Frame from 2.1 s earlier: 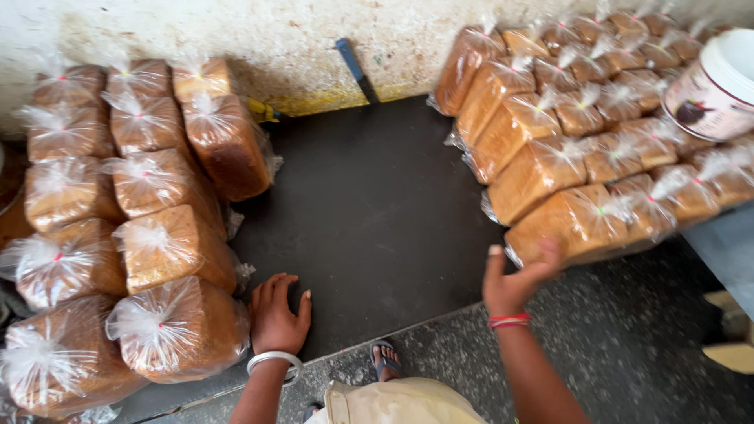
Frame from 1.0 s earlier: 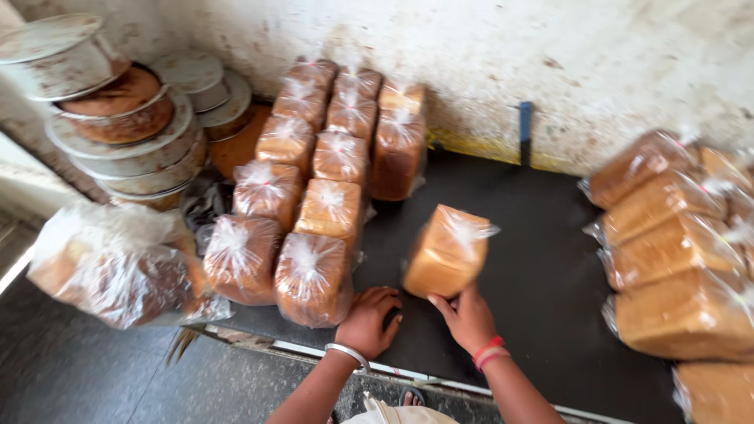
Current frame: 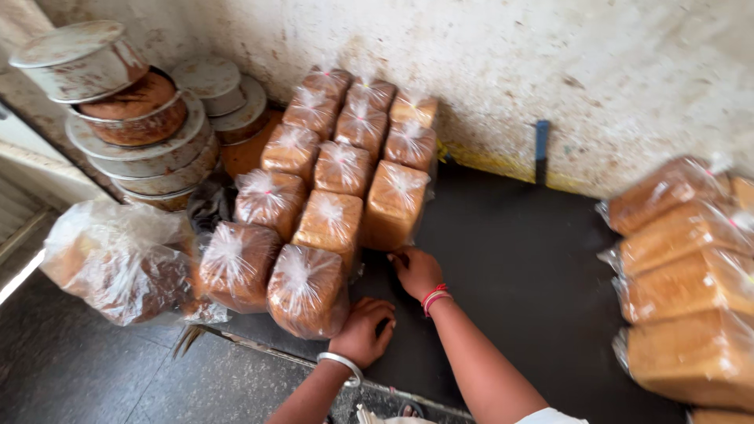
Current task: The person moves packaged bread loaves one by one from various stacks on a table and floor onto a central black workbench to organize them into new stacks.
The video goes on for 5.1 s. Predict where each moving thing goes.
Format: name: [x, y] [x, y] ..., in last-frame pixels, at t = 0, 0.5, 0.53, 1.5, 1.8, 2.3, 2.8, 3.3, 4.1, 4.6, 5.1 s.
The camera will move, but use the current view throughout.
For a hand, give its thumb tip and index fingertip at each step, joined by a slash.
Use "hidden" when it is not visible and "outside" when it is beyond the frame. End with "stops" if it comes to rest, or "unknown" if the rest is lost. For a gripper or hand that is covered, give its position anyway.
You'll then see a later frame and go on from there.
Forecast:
bagged golden bread loaf: [394, 205] [407, 196] stops
bagged golden bread loaf: [689, 357] [689, 357] [689, 357] [532, 309] [410, 263] [393, 249] stops
bagged golden bread loaf: [683, 285] [683, 285] [683, 285] [683, 285] [683, 285] [683, 285] [711, 319] [667, 322] [408, 339] [370, 307] [363, 315]
left hand: [391, 325]/[390, 319] [395, 335]/[393, 328] [395, 334]/[393, 328] [393, 335]/[386, 336] [392, 340]/[377, 346] [385, 339]/[372, 343] [392, 342]/[372, 351] [392, 343]/[374, 351] [367, 378]/[364, 374] [367, 407]/[360, 407] [450, 385]/[456, 340]
right hand: [388, 256]/[393, 256] [571, 349]/[595, 355] [589, 361]/[617, 374] [487, 347]/[535, 345] [399, 303]/[417, 286] [412, 305]/[434, 280] [638, 332]/[703, 360] [597, 331]/[656, 352] [397, 374]/[432, 352] [369, 352]/[384, 333] [537, 391]/[560, 372]

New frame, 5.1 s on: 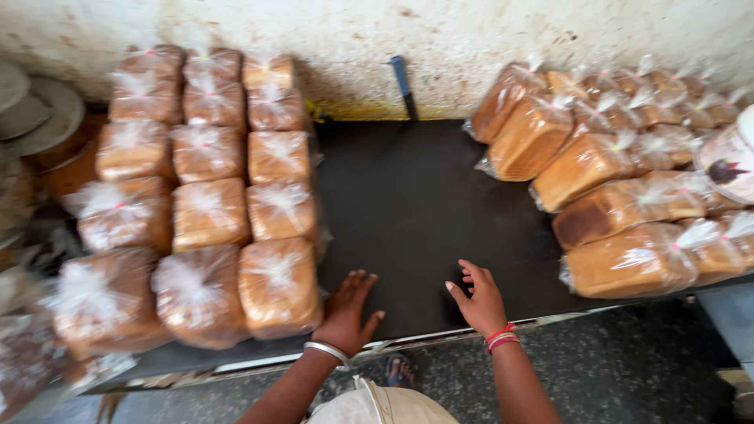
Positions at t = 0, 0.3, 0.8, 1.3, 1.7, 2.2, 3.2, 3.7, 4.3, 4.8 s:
bagged golden-brown bread loaf: [528, 139] [528, 139] [524, 132] [484, 134] [373, 135] [317, 88] [334, 80] stops
bagged brown bread loaf: [504, 101] [504, 101] [504, 101] [504, 101] [504, 101] [504, 101] [514, 98] [511, 94] [373, 140] [334, 134]
left hand: [382, 314]/[373, 275] [383, 287]/[363, 258] [362, 283]/[356, 274] [364, 287]/[359, 278] [363, 289]/[360, 284] [361, 284]/[356, 283] stops
right hand: [450, 284]/[461, 261] [492, 227]/[508, 215] [492, 160]/[538, 163] [464, 173]/[501, 153] [371, 181]/[399, 155] [321, 143]/[338, 121] [476, 139]/[526, 139] [469, 126]/[513, 139] [360, 192]/[395, 173] [355, 182]/[354, 166]

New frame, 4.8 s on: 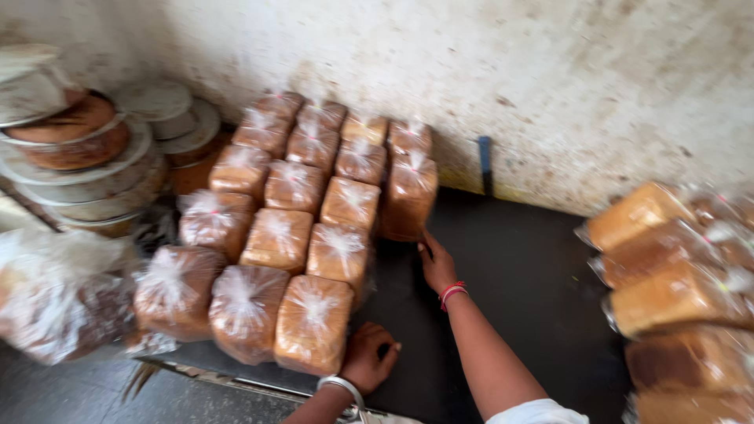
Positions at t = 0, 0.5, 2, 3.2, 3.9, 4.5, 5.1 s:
bagged brown bread loaf: [409, 198] [432, 187] stops
bagged golden-brown bread loaf: [695, 410] [695, 410] [500, 332] [419, 245] [428, 235] stops
bagged bread loaf with dark patch: [689, 359] [689, 359] [689, 359] [689, 359] [689, 359] [747, 397] [718, 369]
left hand: [397, 346]/[389, 349] [404, 350]/[394, 355] [415, 350]/[404, 359] [412, 353]/[399, 362] stops
right hand: [419, 246]/[423, 230] [595, 344]/[603, 333] [471, 336]/[510, 268] [413, 281]/[434, 256] [427, 305]/[457, 264] [686, 399]/outside [652, 375]/[730, 399]

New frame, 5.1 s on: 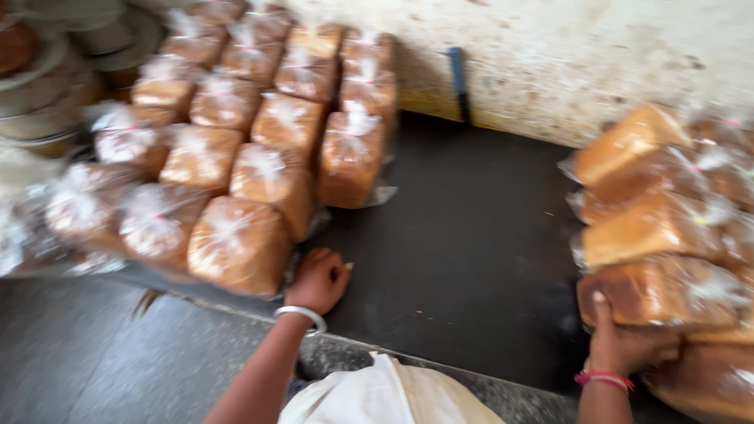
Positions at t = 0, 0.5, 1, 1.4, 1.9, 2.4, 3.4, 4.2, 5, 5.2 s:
bagged bread loaf with dark patch: [660, 294] [454, 233] [341, 197] [353, 195] stops
bagged golden bread loaf: [648, 230] [648, 230] [648, 230] [648, 230] [657, 244] [640, 242] [398, 243] [317, 255] stops
bagged brown bread loaf: [636, 185] [636, 185] [636, 185] [636, 185] [636, 185] [636, 185] [636, 185] [636, 185] [655, 196] [650, 190]
left hand: [349, 266]/[334, 275] [354, 275]/[339, 286] [354, 273]/[339, 284] [357, 274]/[343, 285] [355, 270]/[336, 283] [357, 269]/[340, 282] [347, 320]/[325, 324] [329, 330]/[335, 320] [399, 301]/[399, 278] [397, 300]/[397, 278]
right hand: [595, 299]/[667, 323] [435, 274]/[438, 265] [332, 244]/[331, 230] [406, 247]/[435, 206] [593, 265]/[665, 283] [583, 267]/[649, 285] [405, 302]/[407, 282] [326, 306]/[348, 260] [584, 228]/[641, 238] [601, 205]/[664, 228]

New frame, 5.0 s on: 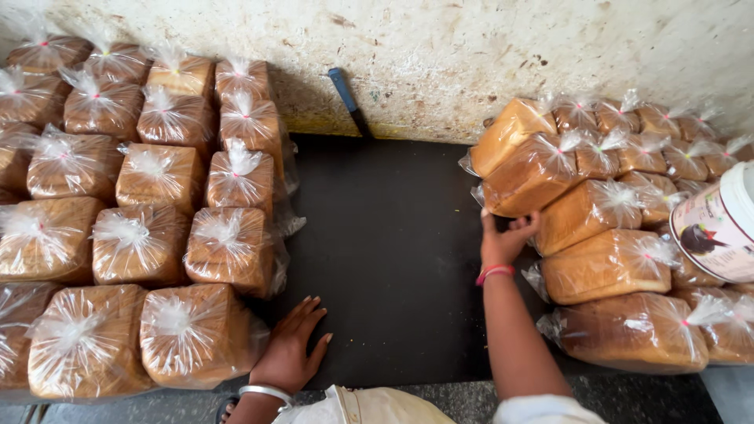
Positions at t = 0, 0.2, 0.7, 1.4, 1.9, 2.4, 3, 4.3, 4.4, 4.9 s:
bagged brown bread loaf: [530, 175] [526, 169] [403, 162] [309, 94] [312, 104] stops
left hand: [328, 336]/[324, 311] [325, 336]/[321, 313] [332, 331]/[329, 311] [339, 327]/[337, 321] [342, 329]/[340, 321] [332, 330]/[332, 323] [330, 330]/[329, 322] [333, 337]/[315, 292] [332, 332]/[312, 290] [340, 327]/[321, 294]
right hand: [485, 212]/[531, 210] [495, 188]/[547, 197] [383, 204]/[421, 189] [314, 151]/[332, 143] [281, 184]/[270, 188] [283, 182]/[271, 186] [311, 181]/[305, 175] [519, 327]/[560, 324] [565, 329]/[625, 355] [570, 338]/[637, 345]

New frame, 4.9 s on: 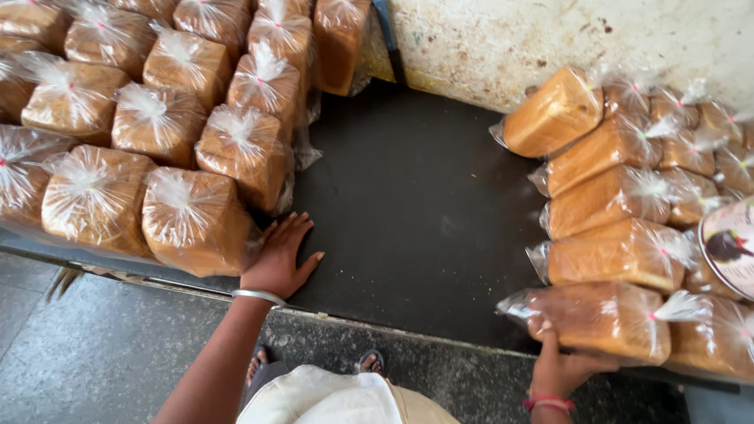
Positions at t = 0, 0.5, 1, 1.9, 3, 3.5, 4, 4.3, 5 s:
bagged brown bread loaf: [595, 320] [423, 197] [336, 85] [344, 66] stops
bagged golden bread loaf: [615, 254] [615, 254] [615, 254] [615, 254] [623, 256] [390, 200] [310, 111] [320, 120] [320, 120]
left hand: [319, 255]/[309, 221] [319, 248]/[309, 220] [316, 252]/[312, 223] [327, 251]/[323, 226] [335, 218]/[327, 207] [324, 215]/[310, 212] [324, 219]/[303, 176] [337, 222]/[319, 181] [406, 258]/[401, 220]
right hand: [548, 324]/[615, 345] [402, 243]/[433, 225] [326, 136]/[349, 131] [403, 217]/[413, 194] [575, 273]/[628, 278] [382, 248]/[408, 224] [317, 176]/[331, 157] [375, 241]/[373, 220] [556, 230]/[618, 243]

